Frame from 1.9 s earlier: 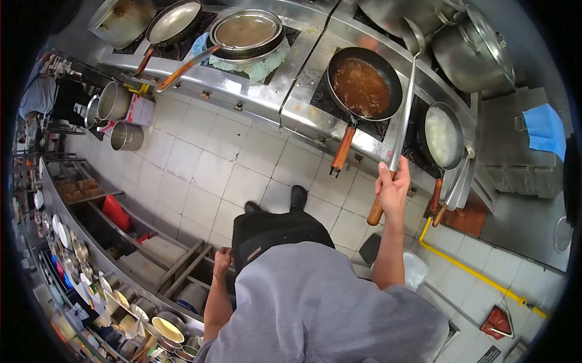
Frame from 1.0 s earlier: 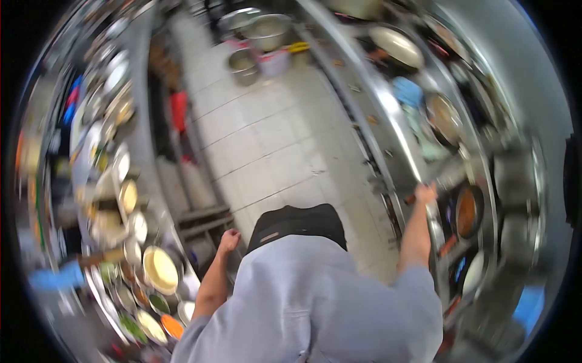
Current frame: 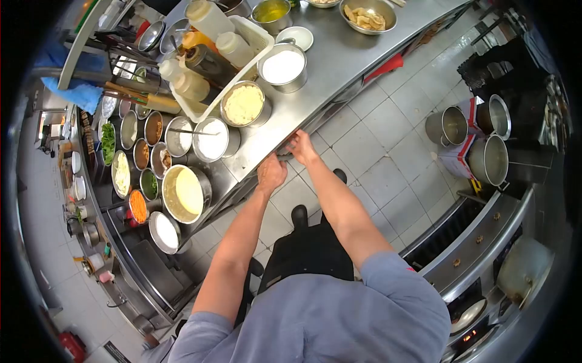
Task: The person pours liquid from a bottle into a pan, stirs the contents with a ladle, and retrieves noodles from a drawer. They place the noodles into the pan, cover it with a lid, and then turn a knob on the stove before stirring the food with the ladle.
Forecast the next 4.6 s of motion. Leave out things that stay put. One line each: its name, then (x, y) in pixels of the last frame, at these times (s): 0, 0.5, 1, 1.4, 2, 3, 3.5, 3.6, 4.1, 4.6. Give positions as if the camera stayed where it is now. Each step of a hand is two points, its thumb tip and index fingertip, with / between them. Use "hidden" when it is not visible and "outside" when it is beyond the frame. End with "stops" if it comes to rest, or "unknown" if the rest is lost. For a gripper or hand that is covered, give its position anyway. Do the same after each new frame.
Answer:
white plastic drawer bin: (291, 150) (314, 146) (315, 151) stops
sheet of dried noodles: hidden (314, 145) (314, 145) (312, 143) (293, 161) (317, 205) (295, 193) (279, 227) (280, 264) (283, 273)
sheet of dried noodles: hidden hidden hidden hidden hidden (291, 187) (291, 187) (291, 187) (291, 187) (274, 184)
left hand: (282, 161)/(274, 154) (282, 144)/(271, 142) (291, 166)/(286, 158) (293, 180)/(291, 174) (292, 186)/(283, 178) (314, 212)/(317, 197) (278, 225)/(286, 205) (267, 253)/(274, 227) (284, 290)/(275, 272) (288, 299)/(277, 285)
right hand: (294, 129)/(289, 130) (321, 174)/(322, 164) (328, 160)/(328, 156) (296, 159)/(300, 144) (314, 157)/(319, 161) (376, 208)/(357, 201) (322, 186)/(318, 171) (332, 183)/(326, 166) (302, 167)/(304, 150) (287, 160)/(288, 149)

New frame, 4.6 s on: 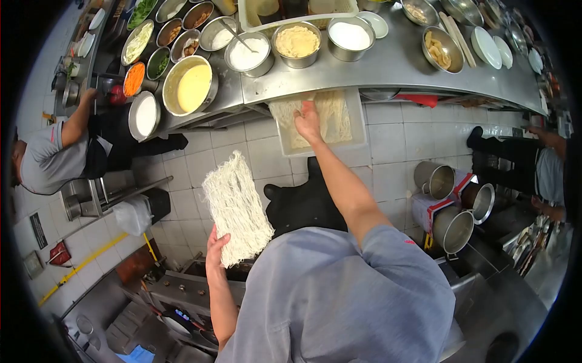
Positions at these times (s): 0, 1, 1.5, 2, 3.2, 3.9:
sheet of dried noodles: (237, 209) (230, 208) (243, 190) (235, 198) (181, 195) (172, 268)
sheet of dried noodles: (296, 116) (314, 139) (314, 181) (172, 245) (121, 229) (152, 356)
left hand: (229, 236)/(224, 218) (226, 231)/(219, 213) (242, 208)/(237, 190) (234, 202)/(241, 188) (198, 211)/(189, 203) (185, 277)/(176, 263)
right hand: (297, 112)/(304, 104) (351, 123)/(357, 125) (377, 185)/(375, 185) (266, 212)/(267, 200) (320, 92)/(319, 94) (157, 229)/(172, 237)

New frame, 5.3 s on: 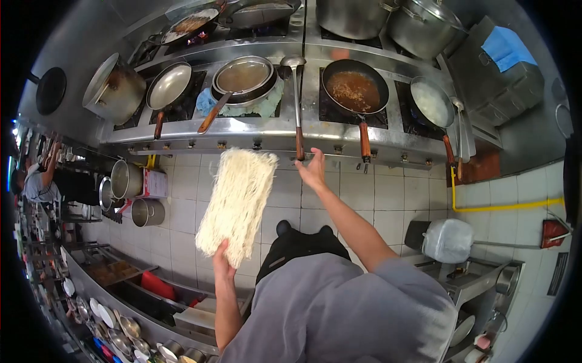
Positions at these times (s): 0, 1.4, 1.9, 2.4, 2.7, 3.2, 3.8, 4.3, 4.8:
long steel ladle with wooden handle: (297, 104) (341, 85) (364, 90) (388, 114) (378, 121) (394, 115) (391, 119) (398, 110) (394, 120)
sheet of dried noodles: (237, 205) (271, 186) (287, 176) (283, 156) (285, 156) (300, 145) (309, 127) (313, 112) (311, 103)
sheet of dried noodles: (237, 205) (271, 186) (287, 176) (283, 156) (285, 156) (300, 145) (309, 127) (313, 112) (311, 103)
left hand: (227, 241)/(227, 229) (260, 219)/(256, 209) (279, 212)/(269, 203) (268, 191)/(260, 182) (268, 188)/(258, 179) (284, 173)/(273, 167) (300, 154)/(283, 149) (302, 136)/(286, 132) (300, 125)/(285, 119)
right hand: (297, 158)/(310, 149) (346, 148)/(350, 136) (377, 158)/(377, 148) (397, 143)/(398, 145) (395, 141)/(389, 142) (407, 147)/(406, 149) (412, 139)/(405, 140) (416, 138)/(417, 131) (419, 135)/(413, 135)

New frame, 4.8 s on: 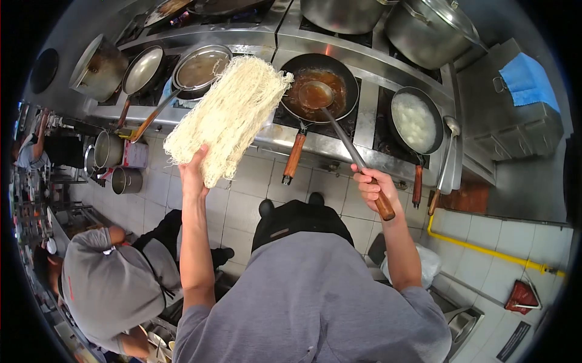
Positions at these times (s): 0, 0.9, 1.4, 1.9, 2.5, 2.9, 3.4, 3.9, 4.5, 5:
long steel ladle with wooden handle: (344, 141) (370, 111) (378, 120) (370, 116) (365, 112) (378, 122) (368, 124) (369, 119) (377, 108) (372, 116)
sheet of dried noodles: (228, 118) (298, 104) (301, 87) (298, 87) (314, 92) (303, 80) (318, 79) (318, 77) (314, 81) (328, 93)
sheet of dried noodles: (228, 118) (298, 104) (301, 87) (298, 87) (314, 92) (303, 80) (318, 79) (318, 77) (314, 81) (328, 93)
left hand: (206, 146)/(200, 134) (275, 102)/(276, 99) (277, 83)/(266, 80) (279, 71)/(262, 59) (303, 67)/(287, 53) (288, 57)/(281, 45) (312, 61)/(311, 49) (312, 60)/(312, 49) (308, 62)/(311, 50) (326, 67)/(322, 54)
right hand: (365, 168)/(356, 167) (387, 141)/(376, 139) (399, 170)/(402, 155) (409, 159)/(404, 142) (403, 151)/(397, 133) (418, 159)/(420, 151) (407, 162)/(404, 151) (409, 157)/(406, 145) (411, 143)/(408, 133) (401, 156)/(399, 143)

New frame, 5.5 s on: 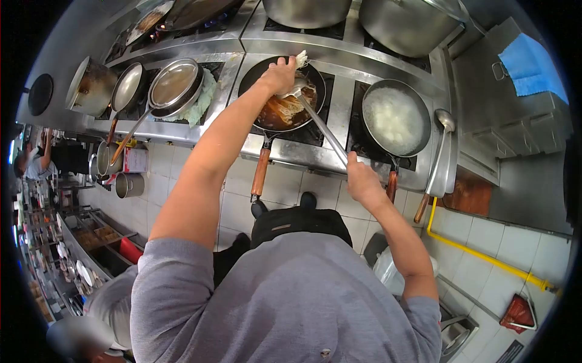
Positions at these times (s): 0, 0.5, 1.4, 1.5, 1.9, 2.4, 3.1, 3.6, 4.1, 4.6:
long steel ladle with wooden handle: (326, 132) (324, 131) (321, 130) (320, 131) (321, 132) (324, 135) (373, 162) (338, 159) (309, 152) (312, 148)
sheet of dried noodles: (287, 102) (276, 86) (275, 92) (275, 95) (278, 97) (281, 99) (283, 91) (277, 96) stops
sheet of dried noodles: (287, 102) (276, 86) (275, 92) (275, 95) (278, 97) (281, 99) (283, 91) (277, 96) stops
left hand: (290, 80)/(290, 57) (268, 72)/(273, 52) (271, 74)/(276, 55) (272, 76)/(278, 56) (275, 78)/(280, 58) (278, 78)/(284, 58) (300, 109)/(295, 93) (250, 163)/(244, 155) (224, 193)/(234, 190) (242, 289)/(240, 288)
right hand: (354, 176)/(355, 164) (352, 178)/(353, 165) (351, 179)/(351, 165) (350, 180)/(351, 166) (351, 180)/(351, 166) (352, 184)/(353, 168) (385, 225)/(393, 217) (362, 196)/(373, 196) (346, 196)/(348, 183) (351, 186)/(352, 173)

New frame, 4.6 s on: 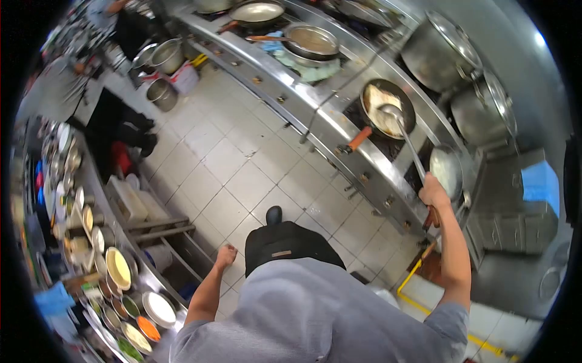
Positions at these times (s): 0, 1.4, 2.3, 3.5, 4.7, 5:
long steel ladle with wooden handle: (413, 152) (289, 222) (275, 235) (344, 278) (325, 289) (413, 274)
round lid with black knob: hidden (184, 250) (186, 252) (305, 122) (397, 110) (397, 110)
left hand: (236, 250)/(232, 249) (211, 262)/(209, 262) (184, 254)/(181, 260) (300, 112)/(288, 109) (401, 105)/(404, 95) (374, 109)/(373, 102)
right hand: (426, 189)/(428, 182) (299, 248)/(303, 246) (277, 254)/(281, 253) (334, 293)/(335, 297) (295, 284)/(292, 288) (384, 276)/(384, 280)

